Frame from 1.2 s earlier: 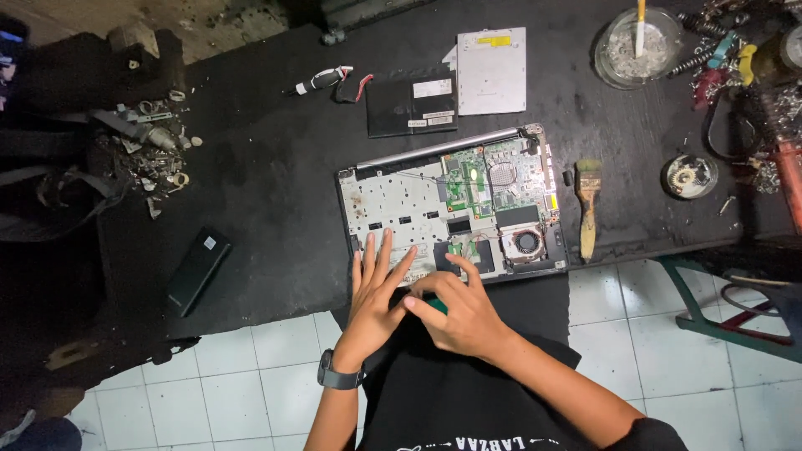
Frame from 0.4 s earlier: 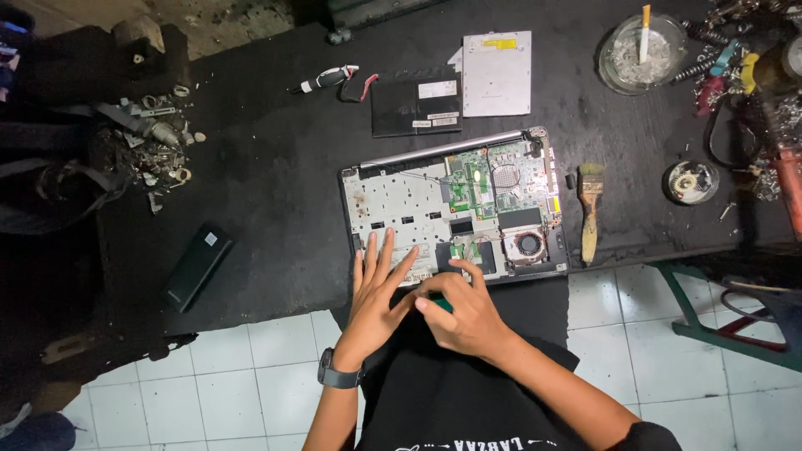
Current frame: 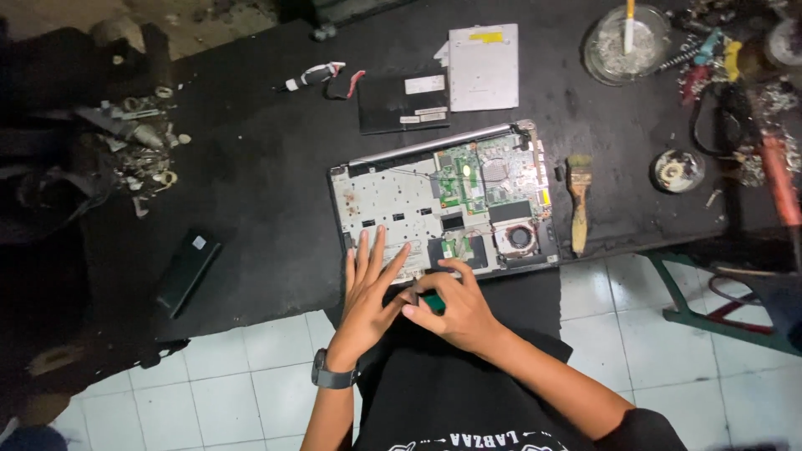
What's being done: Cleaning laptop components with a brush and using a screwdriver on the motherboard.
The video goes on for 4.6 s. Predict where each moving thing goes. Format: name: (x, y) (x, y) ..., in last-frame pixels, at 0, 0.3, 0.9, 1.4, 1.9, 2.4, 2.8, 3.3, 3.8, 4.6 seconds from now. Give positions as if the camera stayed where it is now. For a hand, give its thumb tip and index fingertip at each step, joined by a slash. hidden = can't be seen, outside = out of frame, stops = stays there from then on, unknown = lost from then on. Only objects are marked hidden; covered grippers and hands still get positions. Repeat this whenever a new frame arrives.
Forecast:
thin black screwdriver: (422, 289) (420, 287) (478, 243) (512, 251) (594, 271) (605, 283) (605, 281) (584, 261) (584, 261) (604, 249)
left hand: (414, 294)/(411, 244) (404, 295)/(412, 249) (368, 261)/(372, 249) (440, 273)/(450, 273) (474, 105)/(476, 109) (474, 81)/(475, 89) (474, 76)/(472, 88) (344, 211)/(343, 213) (354, 246)/(343, 258) (348, 260)/(336, 270)
right hand: (418, 298)/(402, 306) (419, 295)/(405, 300) (455, 257)/(510, 215) (486, 260)/(561, 222) (568, 277)/(633, 259) (580, 286)/(645, 269) (579, 284)/(646, 267) (583, 266)/(653, 253) (581, 264)/(640, 248) (598, 255)/(571, 242)

